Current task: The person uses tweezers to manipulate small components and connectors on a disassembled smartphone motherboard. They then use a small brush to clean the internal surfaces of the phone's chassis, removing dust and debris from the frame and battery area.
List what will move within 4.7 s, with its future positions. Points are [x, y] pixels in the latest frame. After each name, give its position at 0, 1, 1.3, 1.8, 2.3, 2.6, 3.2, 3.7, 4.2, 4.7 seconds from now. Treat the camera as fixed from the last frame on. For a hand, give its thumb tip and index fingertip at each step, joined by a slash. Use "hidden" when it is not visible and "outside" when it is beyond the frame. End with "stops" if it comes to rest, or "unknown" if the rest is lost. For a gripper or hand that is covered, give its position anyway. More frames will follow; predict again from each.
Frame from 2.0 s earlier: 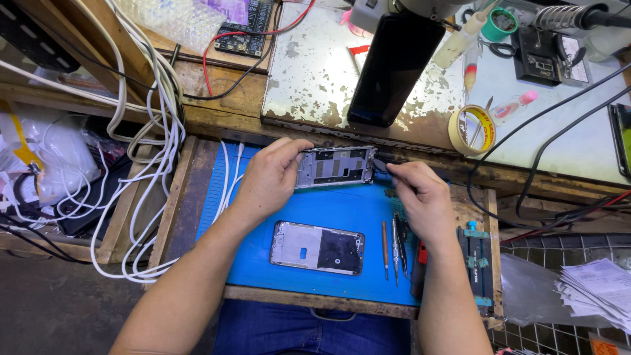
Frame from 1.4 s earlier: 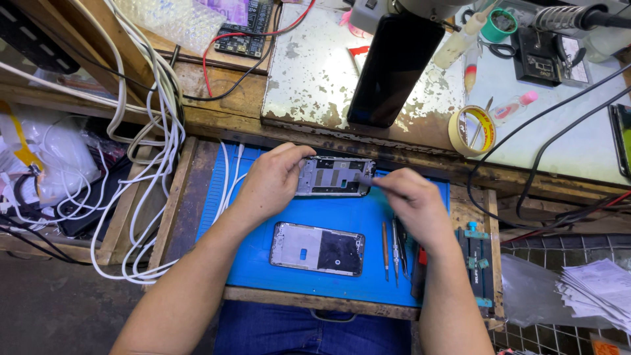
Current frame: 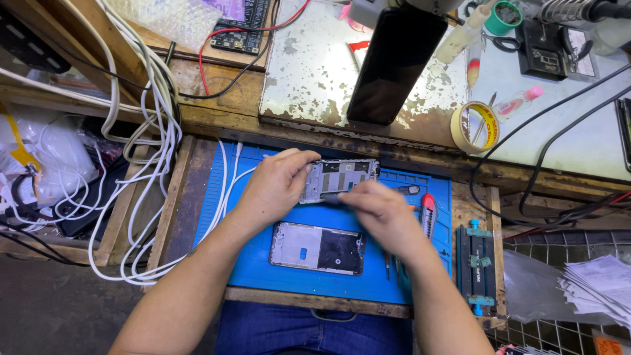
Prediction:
gray smartphone chassis with black patches: [336, 180] [332, 182] [334, 181] [333, 180] [334, 183] [332, 184] [334, 187] [336, 193] [346, 165] [331, 168]
small black cleaning brush: [337, 198] [347, 197] [345, 199] [365, 200] [367, 179] [384, 170] [365, 177] [385, 180] [392, 177] [398, 171]
left hand: [308, 167]/[318, 155] [305, 167]/[313, 156] [306, 168]/[314, 156] [304, 166]/[313, 155] [308, 168]/[316, 157] [306, 169]/[314, 158] [309, 171]/[317, 160] [316, 180]/[326, 170] [322, 175]/[321, 150] [319, 168]/[326, 151]
right hand: [355, 210]/[342, 197] [361, 209]/[346, 195] [362, 214]/[347, 199] [381, 210]/[366, 198] [383, 193]/[373, 178] [392, 181]/[385, 168] [374, 189]/[370, 176] [377, 188]/[379, 166] [382, 184]/[379, 177] [391, 182]/[389, 156]

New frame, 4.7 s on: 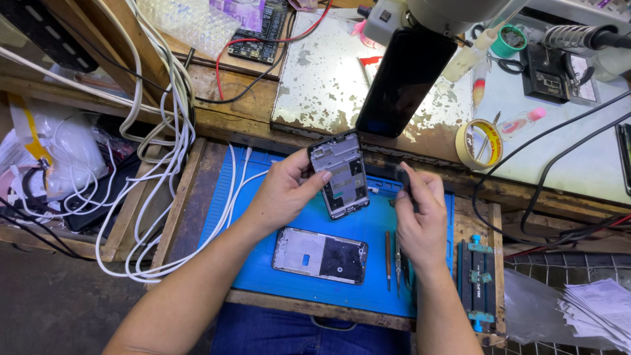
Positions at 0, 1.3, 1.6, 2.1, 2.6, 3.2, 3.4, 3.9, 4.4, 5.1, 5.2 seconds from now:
gray smartphone chassis with black patches: [340, 176] [357, 204] [357, 206] [358, 213] [357, 213] [361, 205] [359, 204] [348, 205] stops
small black cleaning brush: [405, 181] [370, 187] [365, 185] [356, 192] [355, 197] [398, 174] [391, 171] [372, 190] [361, 196] [374, 189] [364, 190]
left hand: [329, 175]/[336, 159] [354, 203]/[362, 181] [354, 204]/[362, 181] [356, 208]/[365, 188] [355, 208]/[364, 190] [351, 202]/[360, 185] [351, 201]/[361, 184] [343, 192]/[343, 161] [346, 192]/[350, 164] [341, 200]/[351, 166] [342, 199]/[352, 164]
right hand: [397, 192]/[397, 167] [371, 202]/[373, 175] [369, 203]/[370, 177] [367, 210]/[362, 185] [366, 214]/[361, 190] [396, 192]/[399, 169] [396, 193]/[400, 169] [380, 204]/[378, 184] [373, 210]/[366, 190] [383, 207]/[376, 186] [379, 207]/[374, 185]

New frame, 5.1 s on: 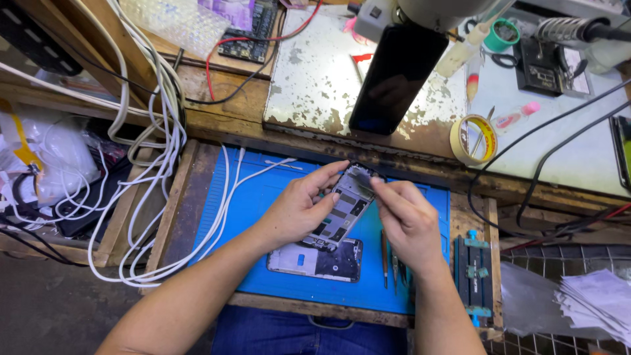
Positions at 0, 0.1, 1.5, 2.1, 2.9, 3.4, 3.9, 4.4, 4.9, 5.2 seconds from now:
gray smartphone chassis with black patches: [341, 207] [343, 206] [345, 189] [343, 183] [342, 176] [338, 173] [344, 179] [339, 194] stops
small black cleaning brush: [370, 185] [359, 187] [366, 179] [381, 176] [370, 174] [372, 190] [366, 192] [345, 191] [328, 216] [349, 195]
left hand: [337, 198]/[347, 163] [338, 196]/[347, 161] [333, 185]/[340, 156] [329, 181]/[331, 159] [329, 175]/[328, 156] [327, 174]/[324, 157] [327, 174]/[328, 161] [331, 176]/[341, 166] [331, 176]/[341, 172] [331, 177]/[339, 172]
right hand: [379, 204]/[371, 183] [375, 203]/[369, 182] [378, 197]/[376, 176] [386, 197]/[385, 176] [376, 189]/[374, 170] [379, 203]/[373, 186] [369, 209]/[363, 183] [358, 217]/[346, 193] [352, 236]/[332, 217] [362, 220]/[349, 198]

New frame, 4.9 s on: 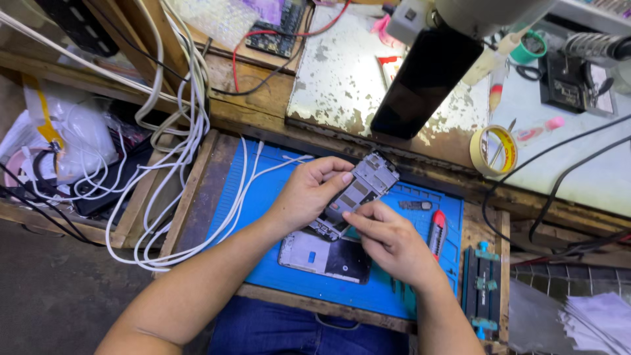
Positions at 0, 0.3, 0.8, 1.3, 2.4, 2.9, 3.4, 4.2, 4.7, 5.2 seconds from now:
gray smartphone chassis with black patches: [355, 195] [351, 198] [351, 198] [354, 195] [350, 196] [351, 189] [350, 185] [344, 180] stops
small black cleaning brush: [342, 216] [364, 197] [368, 190] [369, 186] [358, 191] [354, 194] [330, 221] [343, 214] [345, 208] [360, 197]
left hand: [348, 177]/[357, 174] [348, 178]/[356, 174] [345, 177]/[354, 174] [345, 174]/[357, 171] [344, 176]/[355, 175] [342, 169]/[352, 166] [339, 166]/[348, 162] [331, 158]/[340, 155] stops
right hand: [364, 238]/[346, 217] [375, 222]/[365, 200] [378, 209]/[373, 190] [375, 211]/[370, 191] [370, 217]/[363, 196] [365, 219]/[354, 197] [350, 237]/[335, 219] [360, 233]/[347, 215] [364, 224]/[355, 209] [370, 215]/[367, 204]

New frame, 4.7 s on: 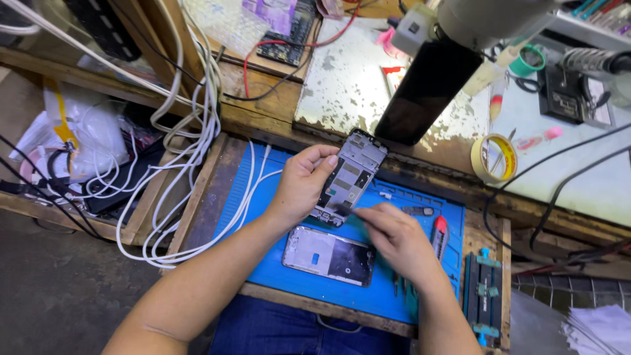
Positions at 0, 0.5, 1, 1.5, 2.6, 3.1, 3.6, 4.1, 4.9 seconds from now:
small black cleaning brush: [350, 210] [364, 200] [360, 206] [360, 210] [372, 193] [385, 191] [372, 199] [391, 195] [386, 201]
left hand: [336, 158]/[344, 155] [337, 161]/[346, 158] [338, 158]/[347, 156] [340, 162]/[366, 180] [338, 164]/[362, 171] [344, 163]/[365, 170] [340, 166]/[362, 171] [358, 186]/[360, 155] [365, 208]/[358, 155]
right hand: [368, 226]/[359, 211] [374, 217]/[371, 206] [368, 218]/[365, 206] [370, 222]/[367, 213] [379, 204]/[377, 196] [388, 204]/[385, 196] [379, 209]/[376, 202] [392, 204]/[388, 197] [393, 211]/[390, 203]

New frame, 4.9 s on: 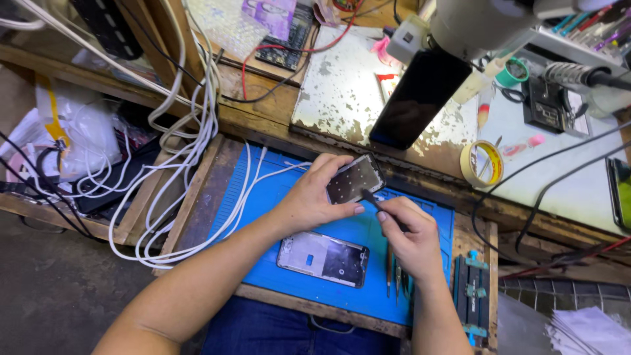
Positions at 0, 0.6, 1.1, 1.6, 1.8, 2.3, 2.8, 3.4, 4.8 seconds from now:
small black cleaning brush: [378, 205] [389, 199] [375, 201] [390, 193] [383, 192] [375, 199] [376, 204] [362, 208] [366, 205]
left hand: [358, 211]/[351, 159] [343, 214]/[347, 160] [340, 215]/[352, 168] [341, 215]/[353, 169] [340, 215]/[353, 170] [338, 209]/[347, 161] [336, 205]/[344, 154] [337, 205]/[344, 156] [341, 212]/[350, 163]
right hand: [385, 214]/[382, 207] [390, 210]/[391, 206] [380, 204]/[383, 201] [388, 199]/[392, 197] [389, 206]/[392, 204] [379, 205]/[382, 201] [382, 212]/[385, 207] [371, 215]/[374, 211] [374, 210]/[377, 206]

